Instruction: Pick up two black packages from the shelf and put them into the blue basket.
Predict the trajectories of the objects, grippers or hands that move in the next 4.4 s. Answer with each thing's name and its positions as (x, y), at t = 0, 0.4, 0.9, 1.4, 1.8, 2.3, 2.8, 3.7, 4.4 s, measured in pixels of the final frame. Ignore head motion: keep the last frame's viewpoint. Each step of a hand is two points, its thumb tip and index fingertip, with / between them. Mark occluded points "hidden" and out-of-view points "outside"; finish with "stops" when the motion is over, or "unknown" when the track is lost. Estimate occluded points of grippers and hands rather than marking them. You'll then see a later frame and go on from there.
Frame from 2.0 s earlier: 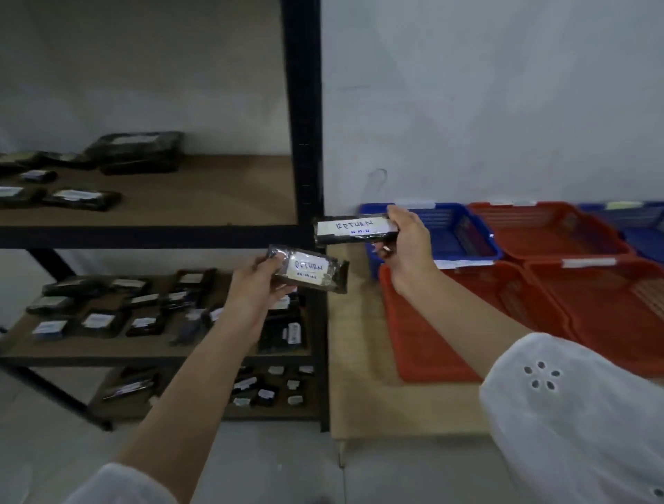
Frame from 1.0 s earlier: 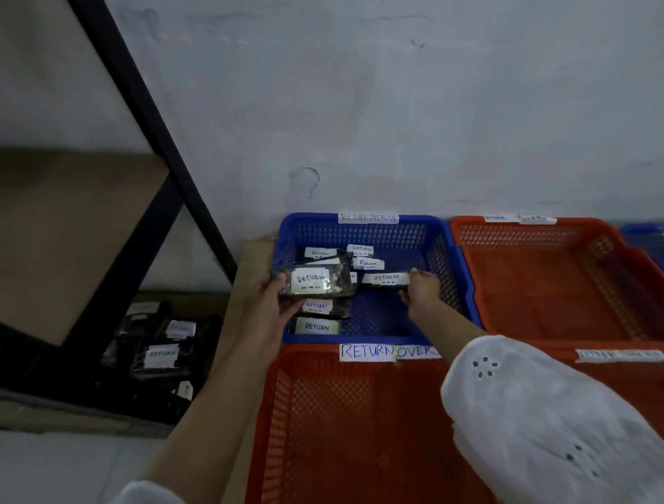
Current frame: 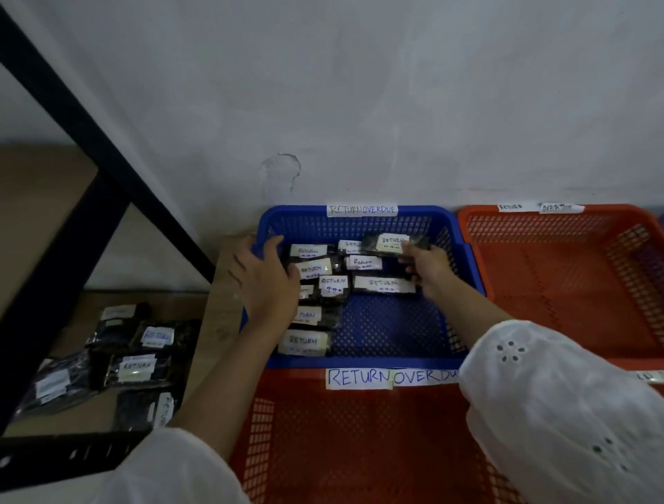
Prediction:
shiny black package with RETURN label: (392, 244) (402, 243) (401, 248) stops
left hand: (290, 262)/(275, 235) (290, 269)/(279, 246) (293, 271)/(284, 250) (289, 294)/(281, 267) (281, 322)/(274, 283) outside unknown
right hand: (403, 245)/(401, 248) (422, 239)/(430, 236) (403, 246)/(428, 239) (398, 257)/(420, 249) (359, 280)/(381, 261) outside unknown

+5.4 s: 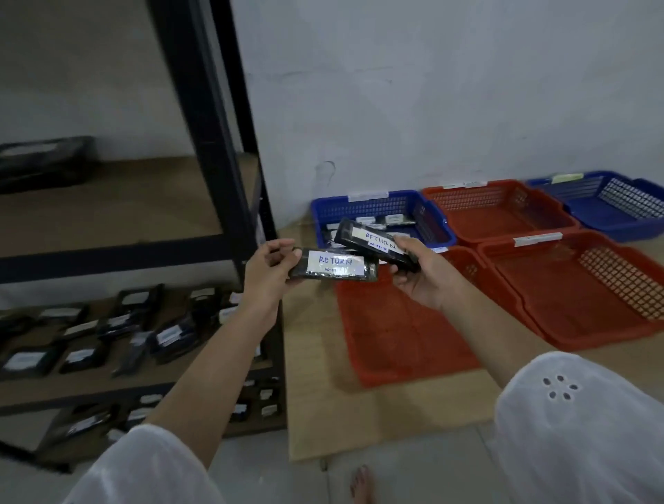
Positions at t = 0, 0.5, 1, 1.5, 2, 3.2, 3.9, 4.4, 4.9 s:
slim black package with RETURN label: (376, 243) (411, 215) (391, 245) hidden hidden (385, 249) (385, 249) (385, 249) hidden
long black package with RETURN label: (334, 266) (372, 234) (372, 239) (379, 238) (386, 237) (389, 261) (389, 261) hidden hidden
left hand: (298, 252)/(293, 244) (342, 231)/(341, 225) (343, 236)/(343, 231) (352, 234)/(351, 228) (361, 230)/(362, 223) (340, 250)/(332, 242) (344, 248)/(336, 236) (350, 260)/(340, 239) (170, 353)/(163, 316)
right hand: (390, 241)/(386, 245) (420, 218)/(420, 218) (399, 245)/(399, 244) (396, 244)/(416, 238) (396, 213)/(389, 224) (407, 246)/(407, 239) (391, 239)/(399, 224) (375, 252)/(386, 223) (203, 321)/(224, 270)

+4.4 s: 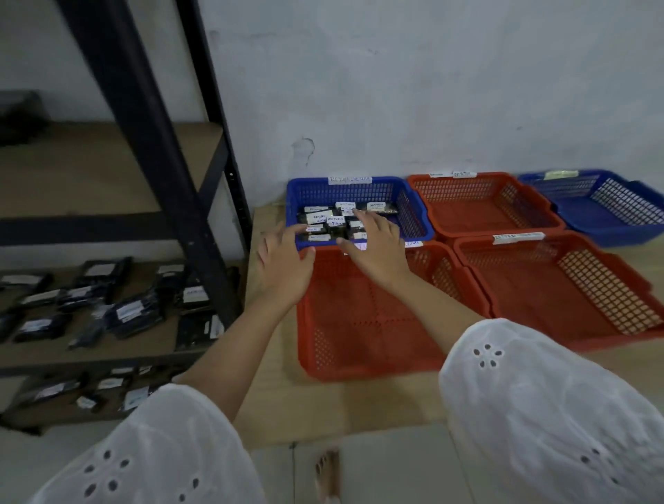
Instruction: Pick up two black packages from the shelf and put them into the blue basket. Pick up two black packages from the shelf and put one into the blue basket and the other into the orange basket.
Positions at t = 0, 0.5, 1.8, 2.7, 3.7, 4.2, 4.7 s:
black package with RETURN label: hidden outside outside outside (42, 238) (298, 216) (399, 187)
wide black package with RETURN label: hidden outside outside outside outside (231, 252) (341, 215)
left hand: (311, 243)/(303, 220) (83, 329)/(76, 290) outside outside outside (208, 247)/(202, 221) (322, 214)/(317, 194)
right hand: (338, 237)/(355, 207) (125, 298)/(158, 245) outside outside (80, 246)/(90, 221) (322, 223)/(317, 219) (412, 188)/(407, 189)

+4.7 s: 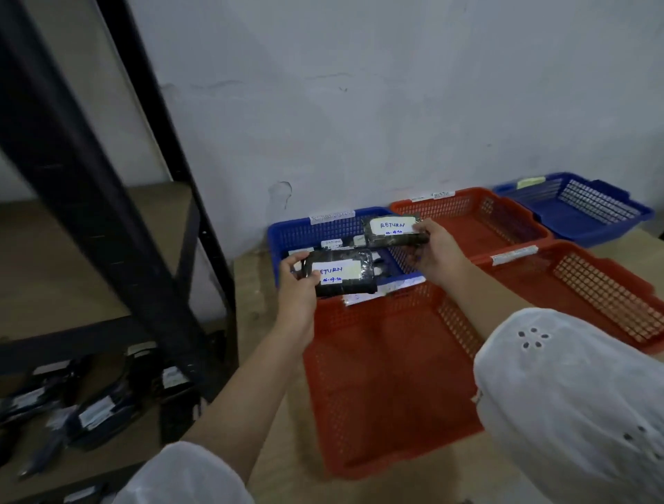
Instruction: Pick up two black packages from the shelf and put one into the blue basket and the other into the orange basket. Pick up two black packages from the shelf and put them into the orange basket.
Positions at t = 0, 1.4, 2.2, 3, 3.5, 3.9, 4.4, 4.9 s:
black package with RETURN label: (396, 231) (413, 233) (418, 229) (418, 229) (418, 229) (418, 229) (418, 229) hidden
wide black package with RETURN label: (338, 272) (413, 228) (449, 219) (444, 230) stops
left hand: (317, 274)/(308, 253) (402, 229)/(394, 218) (414, 230)/(388, 219) (413, 229)/(389, 217) (421, 222)/(404, 207) (382, 245)/(385, 226) (250, 338)/(256, 311) outside
right hand: (410, 230)/(404, 230) (422, 229)/(428, 233) (457, 215)/(452, 217) (451, 222)/(463, 224) (444, 208)/(448, 198) (402, 221)/(400, 209) (284, 299)/(287, 270) outside

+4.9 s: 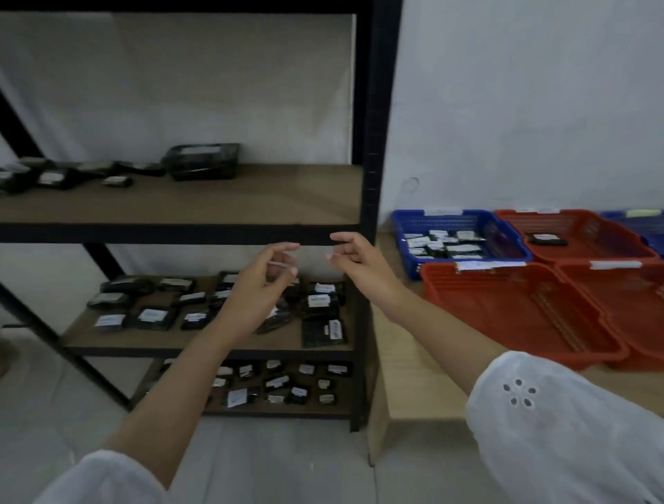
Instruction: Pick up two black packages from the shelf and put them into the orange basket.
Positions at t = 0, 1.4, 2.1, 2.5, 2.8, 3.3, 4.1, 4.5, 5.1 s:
small black package with RETURN label: (117, 181) (91, 173) (61, 169) (87, 170) (131, 179) (218, 211) (489, 246) (582, 229) (587, 223)
black package with RETURN label: (57, 179) (13, 161) (43, 179) (47, 177) (86, 180) (167, 217) (458, 249) (563, 225) (579, 204)
left hand: (296, 269)/(302, 246) (48, 183)/(51, 169) (73, 182)/(74, 174) (76, 186)/(78, 169) (95, 182)/(90, 170) (166, 212)/(164, 199) (424, 244)/(421, 230) (520, 226)/(521, 215) (550, 211)/(549, 203)
right hand: (323, 254)/(327, 235) (113, 179)/(129, 174) (94, 179)/(99, 176) (113, 177)/(116, 173) (151, 185)/(149, 179) (232, 217)/(233, 208) (473, 249)/(474, 240) (565, 237)/(565, 229) (585, 230)/(583, 226)

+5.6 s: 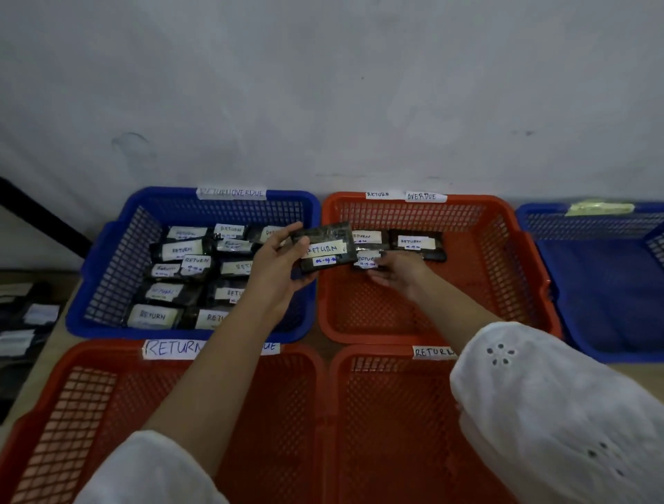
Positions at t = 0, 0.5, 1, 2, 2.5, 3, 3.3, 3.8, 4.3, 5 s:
small black package with RETURN label: (367, 259) (356, 265) (354, 263) (354, 263) (354, 263) (354, 263) (354, 263) (354, 263) (354, 263) hidden
black package with RETURN label: (326, 247) (337, 246) (395, 244) (463, 244) (462, 241) stops
left hand: (308, 239)/(305, 225) (320, 235)/(317, 220) (364, 236)/(359, 218) (331, 256)/(323, 220) (332, 255)/(321, 219) (334, 253)/(324, 219) (339, 251)/(326, 219) (211, 306)/(224, 261) outside unknown
right hand: (374, 264)/(374, 257) (363, 256)/(376, 252) (400, 244)/(398, 240) (464, 243)/(463, 240) (463, 242)/(469, 238) (467, 246)/(472, 243) (420, 254)/(421, 248) (295, 282)/(320, 242) outside unknown

